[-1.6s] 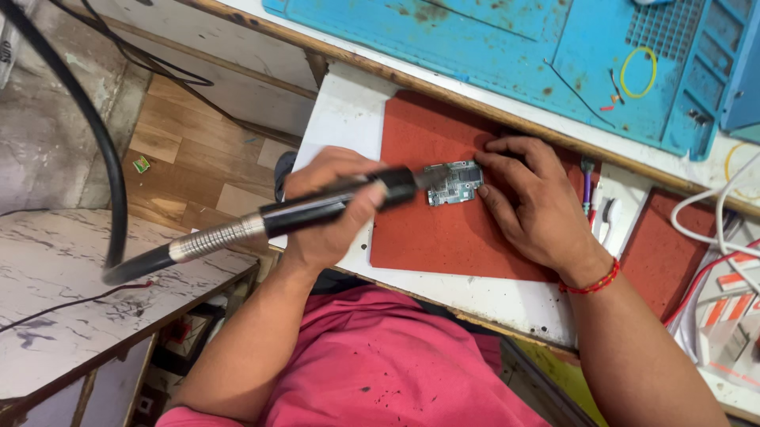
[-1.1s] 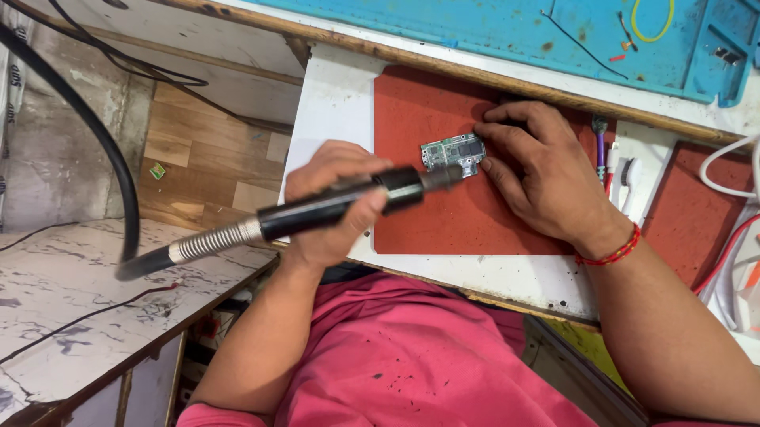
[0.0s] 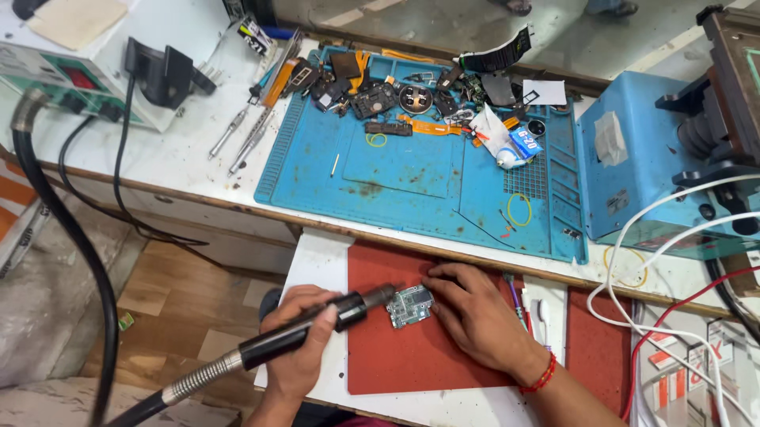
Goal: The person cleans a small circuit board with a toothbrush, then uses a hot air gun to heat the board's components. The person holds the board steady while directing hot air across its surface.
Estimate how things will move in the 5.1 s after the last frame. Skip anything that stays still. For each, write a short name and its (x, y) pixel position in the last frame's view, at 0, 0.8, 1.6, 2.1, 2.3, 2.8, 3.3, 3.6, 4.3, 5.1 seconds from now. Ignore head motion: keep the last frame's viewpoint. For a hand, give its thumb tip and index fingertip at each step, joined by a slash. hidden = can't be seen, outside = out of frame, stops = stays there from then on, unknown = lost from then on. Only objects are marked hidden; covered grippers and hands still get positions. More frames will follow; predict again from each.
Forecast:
black hot air gun: (290, 338) (298, 353) (287, 340) (292, 340) (287, 341) (288, 349) (290, 350) (298, 356) (295, 348) (299, 360)
left hand: (334, 310)/(335, 298) (343, 333)/(344, 318) (327, 312)/(327, 304) (335, 315)/(333, 301) (331, 312)/(328, 300) (332, 323)/(331, 308) (336, 333)/(334, 316) (340, 333)/(337, 318) (346, 327)/(335, 308) (348, 343)/(342, 321)
right hand: (435, 308)/(425, 279) (431, 305)/(421, 276) (428, 311)/(419, 274) (429, 311)/(417, 281) (430, 307)/(425, 279) (427, 326)/(421, 287) (427, 323)/(418, 285) (427, 322)/(417, 279) (426, 315)/(417, 286) (429, 315)/(413, 286)

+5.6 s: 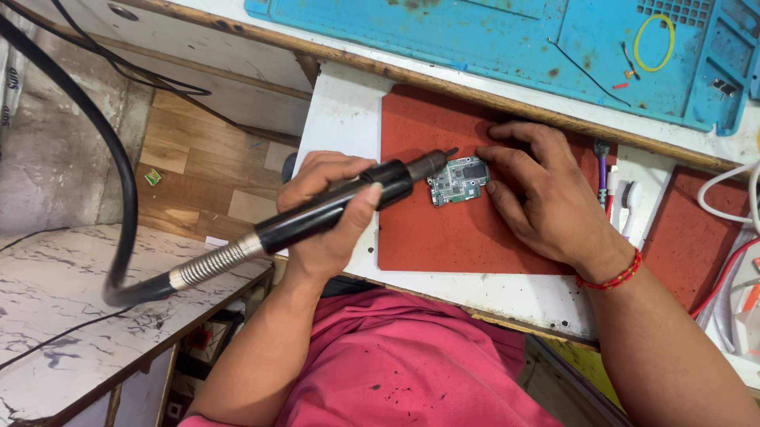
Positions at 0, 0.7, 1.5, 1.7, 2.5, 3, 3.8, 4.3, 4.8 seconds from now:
black hot air gun: (318, 215) (321, 213) (337, 228) (329, 219) (331, 223) (322, 214) (307, 224) (301, 224) (320, 232)
left hand: (379, 189)/(368, 169) (383, 193)/(372, 168) (401, 222)/(391, 193) (390, 208)/(381, 182) (393, 211)/(386, 185) (382, 195)/(373, 174) (370, 213)/(361, 189) (358, 208)/(353, 187) (384, 225)/(377, 203)
right hand: (491, 187)/(483, 148) (493, 186)/(487, 145) (498, 184)/(489, 146) (494, 184)/(487, 148) (489, 187)/(486, 149) (484, 200)/(482, 139) (496, 201)/(483, 153) (494, 211)/(477, 163) (488, 208)/(480, 157)

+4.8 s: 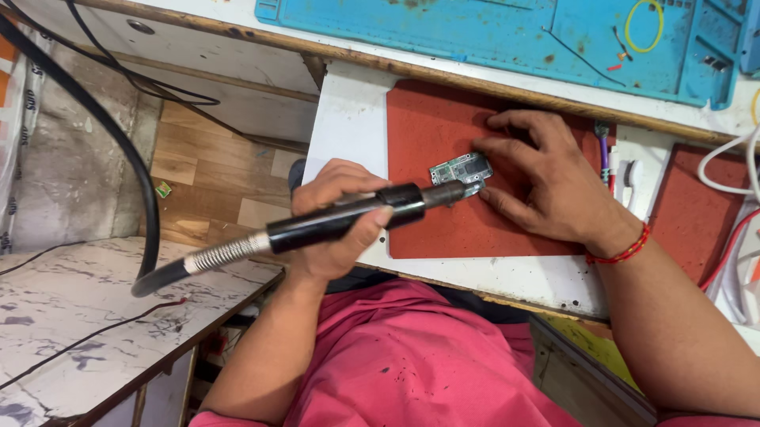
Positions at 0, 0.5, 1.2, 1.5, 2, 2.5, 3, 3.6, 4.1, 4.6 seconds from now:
small green circuit board: (461, 172) (460, 179) (453, 177) (462, 163) (466, 167) (474, 162) (471, 163) (460, 172) (456, 170) (459, 165)
left hand: (391, 212)/(383, 192) (398, 216)/(388, 191) (393, 202)/(379, 181) (375, 189)/(361, 168) (378, 197)/(369, 180) (388, 200)/(383, 183) (386, 196)/(377, 179) (396, 207)/(379, 185) (401, 214)/(390, 185) (398, 217)/(388, 188)
right hand: (491, 194)/(480, 144) (493, 182)/(483, 148) (485, 189)/(481, 151) (492, 171)/(492, 137) (485, 189)/(483, 146) (500, 187)/(486, 140) (501, 180)/(489, 133) (492, 177)/(485, 142) stops

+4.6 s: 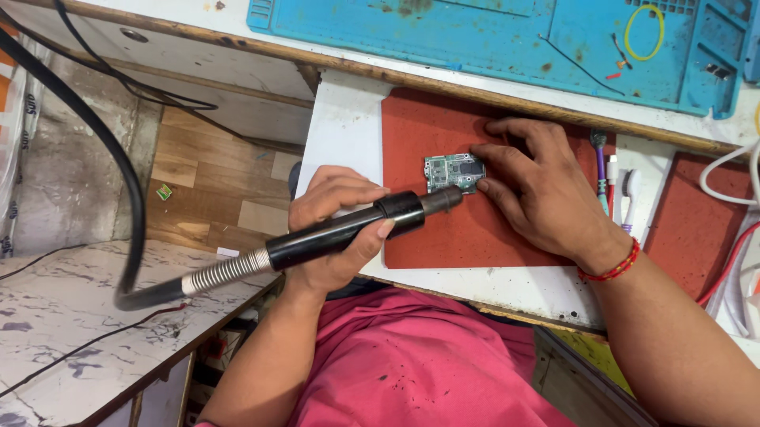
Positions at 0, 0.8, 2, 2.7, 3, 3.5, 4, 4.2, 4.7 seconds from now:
black hot air gun: (330, 236) (325, 225) (313, 226) (323, 226) (330, 236) (334, 236) (331, 229) (333, 237) (328, 230)
left hand: (390, 227)/(380, 197) (380, 207)/(370, 187) (368, 198)/(355, 178) (383, 207)/(369, 180) (393, 231)/(385, 196) (398, 228)/(390, 197) (390, 222)/(380, 195) (393, 224)/(383, 196) (390, 218)/(380, 191)
right hand: (484, 187)/(477, 148) (481, 202)/(476, 146) (492, 198)/(481, 145) (494, 186)/(486, 149) (488, 192)/(481, 156) (487, 195)/(479, 159) (490, 187)/(483, 152) (491, 185)/(483, 150) (491, 181)/(482, 142)

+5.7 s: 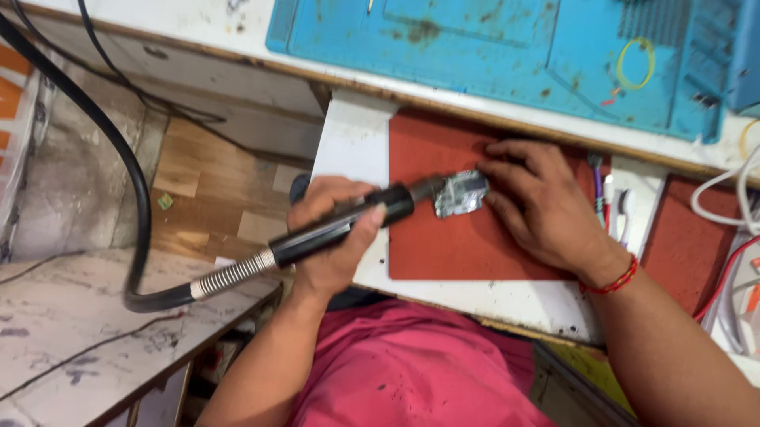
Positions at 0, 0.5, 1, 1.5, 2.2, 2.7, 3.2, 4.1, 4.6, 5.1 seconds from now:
black hot air gun: (328, 232) (331, 232) (341, 238) (351, 244) (337, 233) (334, 221) (340, 232) (333, 236) (330, 242) (332, 242)
left hand: (381, 211)/(368, 194) (387, 219)/(378, 200) (399, 231)/(392, 207) (408, 235)/(397, 211) (392, 217)/(383, 196) (389, 204)/(375, 185) (398, 229)/(393, 207) (392, 226)/(387, 204) stops
right hand: (491, 198)/(483, 163) (492, 198)/(486, 162) (492, 197)/(486, 161) (491, 198)/(485, 164) (489, 201)/(482, 166) (488, 199)/(481, 165) (481, 213)/(475, 160) (487, 204)/(483, 161) stops

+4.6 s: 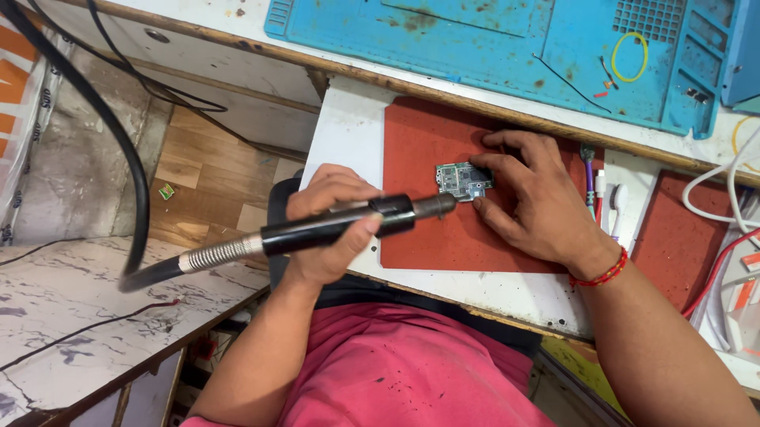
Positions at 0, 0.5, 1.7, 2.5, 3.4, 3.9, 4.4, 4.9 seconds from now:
black hot air gun: (323, 230) (324, 231) (320, 229) (318, 205) (318, 212) (326, 213) (324, 226) (315, 223)
small green circuit board: (464, 180) (465, 179) (462, 181) (452, 184) (449, 188) (450, 191) (444, 180) (443, 181)
left hand: (380, 221)/(376, 197) (380, 221)/(378, 200) (376, 217)/(370, 198) (370, 191)/(359, 172) (370, 196)/(361, 176) (379, 202)/(369, 184) (382, 224)/(377, 200) (371, 213)/(363, 190)

